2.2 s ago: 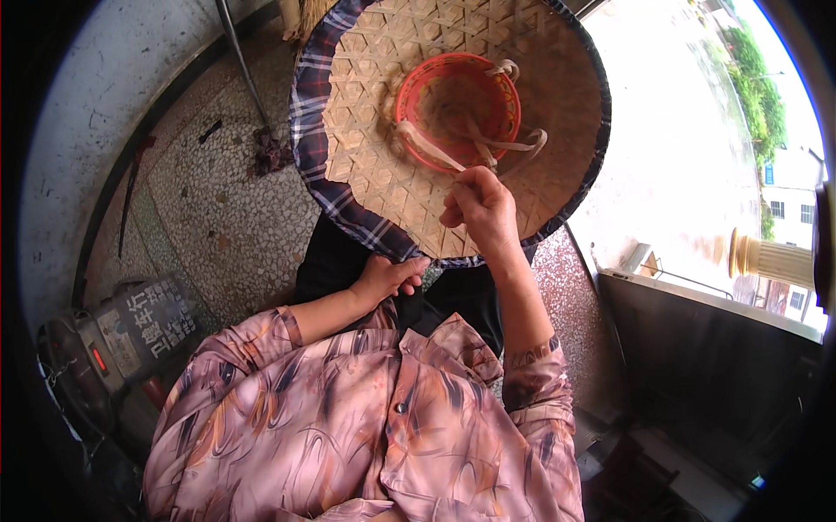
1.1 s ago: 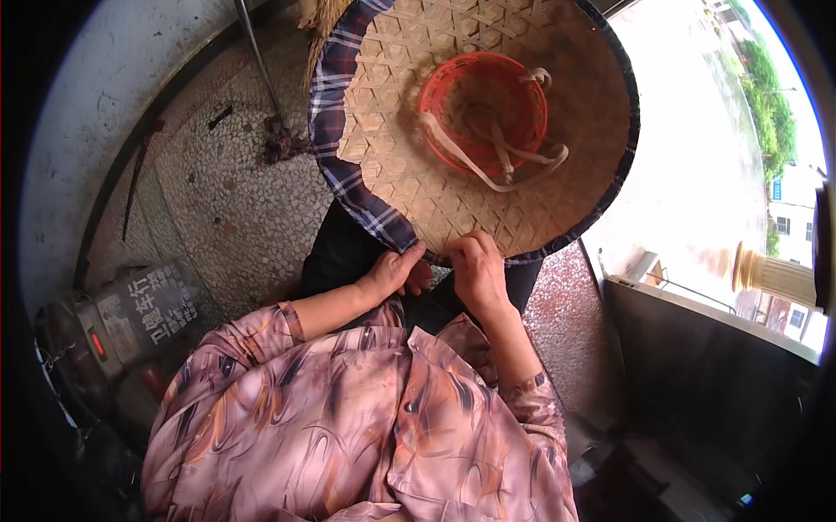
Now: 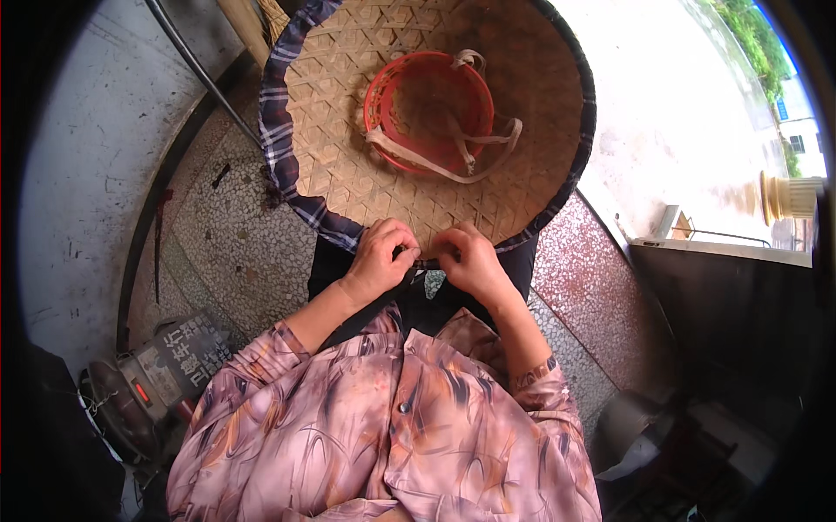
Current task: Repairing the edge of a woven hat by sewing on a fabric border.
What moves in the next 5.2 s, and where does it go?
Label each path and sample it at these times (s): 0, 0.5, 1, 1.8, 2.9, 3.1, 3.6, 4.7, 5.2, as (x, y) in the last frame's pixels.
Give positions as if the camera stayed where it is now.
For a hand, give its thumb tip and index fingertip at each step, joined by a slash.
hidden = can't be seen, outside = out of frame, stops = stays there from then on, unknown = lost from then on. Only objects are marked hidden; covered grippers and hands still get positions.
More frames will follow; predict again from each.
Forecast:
woven straw hat with plaid border: (428, 117) (429, 117) (428, 115) (428, 118) (430, 118) (431, 121) (434, 131) (449, 146) (450, 142)
sewing needle with thread: hidden hidden hidden (422, 234) (430, 250) hidden hidden hidden hidden
left hand: (416, 253)/(411, 249) (414, 251)/(410, 246) (415, 248)/(413, 243) (403, 235)/(403, 235) (407, 261)/(414, 254) (406, 262)/(412, 255) (389, 268)/(394, 265) (369, 284)/(373, 280) (366, 275)/(369, 271)
right hand: (443, 254)/(436, 242) (436, 253)/(434, 246) (438, 248)/(438, 242) (435, 233)/(437, 231) (438, 249)/(440, 254) (442, 269)/(445, 267) (433, 306)/(432, 300) (400, 278)/(402, 274) (389, 277)/(390, 272)

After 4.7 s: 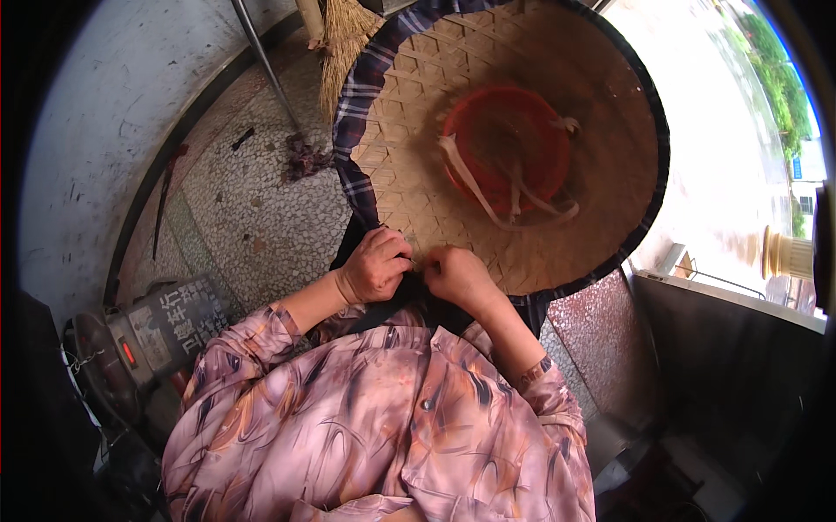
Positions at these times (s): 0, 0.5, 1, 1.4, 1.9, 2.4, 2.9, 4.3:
sewing needle with thread: hidden hidden hidden hidden (439, 229) (417, 191) (397, 160) (519, 282)
left hand: (400, 270)/(406, 267) (400, 261)/(405, 257) (414, 248)/(421, 246) (429, 267)/(430, 260) (437, 233)/(434, 238) (409, 181)/(412, 191) (385, 161)/(396, 166) (481, 266)/(483, 260)
right hand: (431, 269)/(433, 265) (421, 266)/(421, 261) (445, 255)/(446, 252) (445, 256)/(443, 251) (452, 283)/(446, 271) (456, 281)/(449, 268) (442, 263)/(438, 254) (528, 289)/(530, 282)

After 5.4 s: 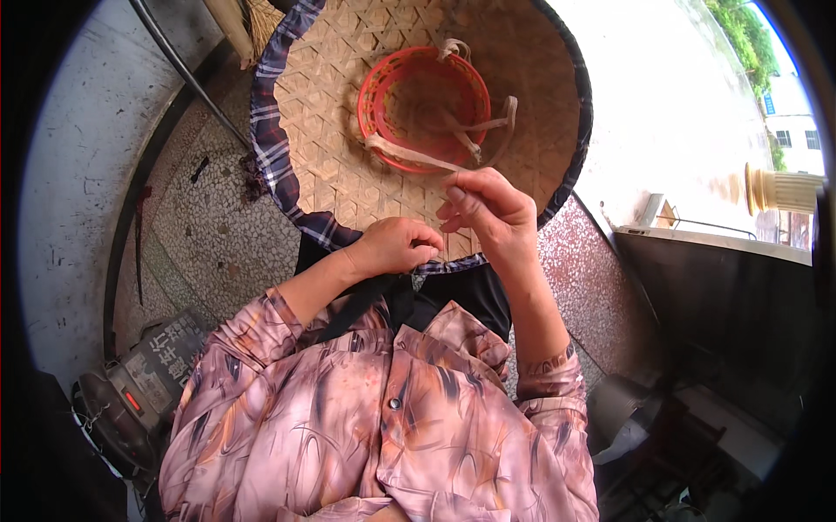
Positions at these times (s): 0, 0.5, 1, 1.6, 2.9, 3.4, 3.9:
sewing needle with thread: (444, 187) (438, 184) (440, 184) (440, 179) (419, 154) (491, 157) (469, 203)
left hand: (433, 255)/(439, 250) (432, 251)/(437, 245) (424, 238)/(426, 236) (433, 249)/(431, 245) (426, 244)/(435, 227) (423, 240)/(433, 221) (415, 234)/(423, 215)
right hand: (452, 195)/(447, 184) (445, 190)/(440, 181) (445, 191)/(442, 181) (446, 189)/(443, 179) (429, 158)/(422, 150) (493, 163)/(485, 153) (467, 228)/(463, 214)

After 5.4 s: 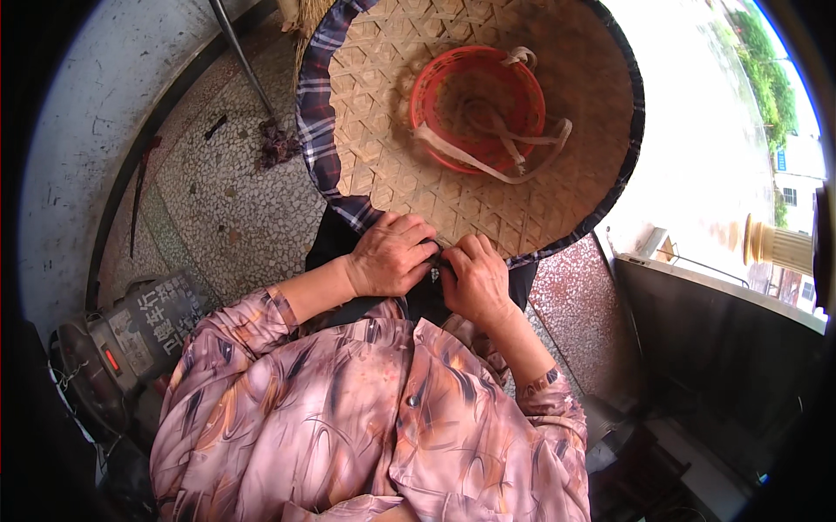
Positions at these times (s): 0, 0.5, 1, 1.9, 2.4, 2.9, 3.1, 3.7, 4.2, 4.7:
sewing needle with thread: (443, 245) (445, 243) (447, 242) hidden hidden hidden hidden (477, 268) hidden hidden
left hand: (425, 269)/(433, 249) (426, 265)/(435, 248) (428, 266)/(436, 249) (433, 267)/(430, 261) (428, 268)/(432, 253) (428, 271)/(433, 256) (427, 270)/(431, 260) (427, 267)/(432, 258) (437, 269)/(439, 264) (444, 267)/(440, 262)
right hand: (445, 270)/(446, 258) (454, 268)/(452, 255) (450, 264)/(444, 259) (449, 270)/(449, 261) (466, 273)/(464, 263) (450, 276)/(448, 259) (452, 276)/(448, 261) (492, 273)/(486, 262) (473, 287)/(473, 282) (464, 280)/(464, 274)

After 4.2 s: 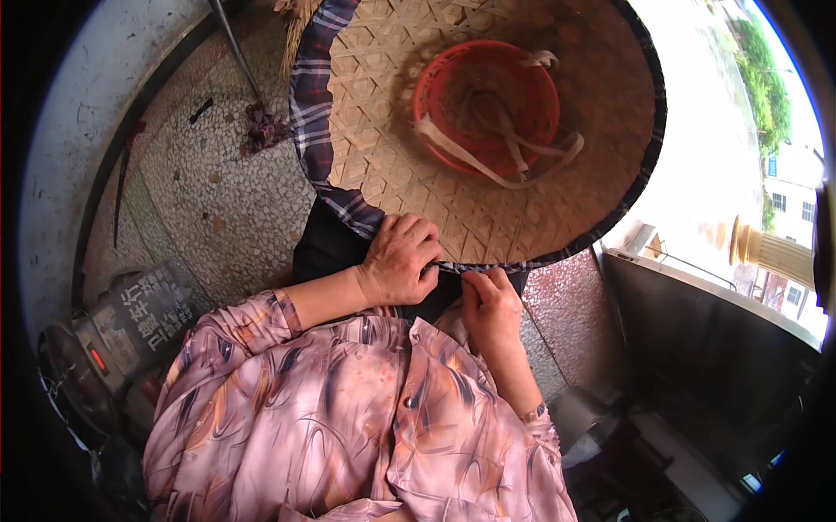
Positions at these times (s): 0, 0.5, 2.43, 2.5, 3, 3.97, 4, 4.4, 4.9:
woven straw hat with plaid border: (479, 112) (480, 112) (491, 101) (493, 102) (496, 105) stops
right hand: (468, 283)/(468, 277) (459, 275)/(459, 269) (459, 265)/(459, 262) (459, 268)/(459, 264) (474, 279)/(476, 275) (464, 264)/(465, 261) (463, 264)/(464, 261) (466, 269)/(467, 263) (464, 281)/(467, 267)

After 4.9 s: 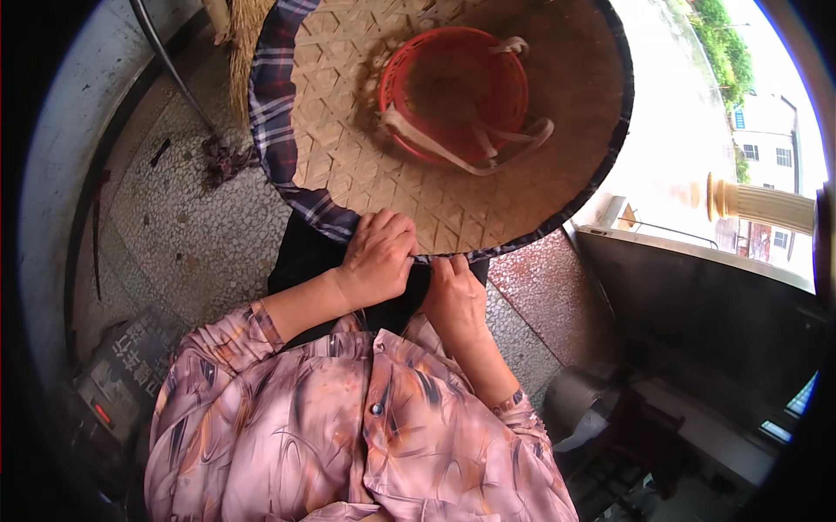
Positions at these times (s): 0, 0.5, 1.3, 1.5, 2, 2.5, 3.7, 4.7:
woven straw hat with plaid border: (443, 104) (442, 108) (446, 106) (441, 106) (450, 110) (451, 107) (426, 109) (421, 118)
left hand: (408, 261)/(408, 256) (405, 262)/(406, 259) (403, 260)/(405, 256) (401, 262)/(405, 256) (393, 267)/(400, 259) (393, 265)/(400, 251) (411, 284)/(411, 272) (459, 282)/(457, 264)
right hand: (434, 283)/(434, 269) (428, 279)/(426, 272) (415, 268)/(415, 263) (420, 273)/(423, 271) (414, 282)/(417, 275) (415, 250)/(421, 251) (465, 262)/(472, 256) (486, 228)/(484, 223)

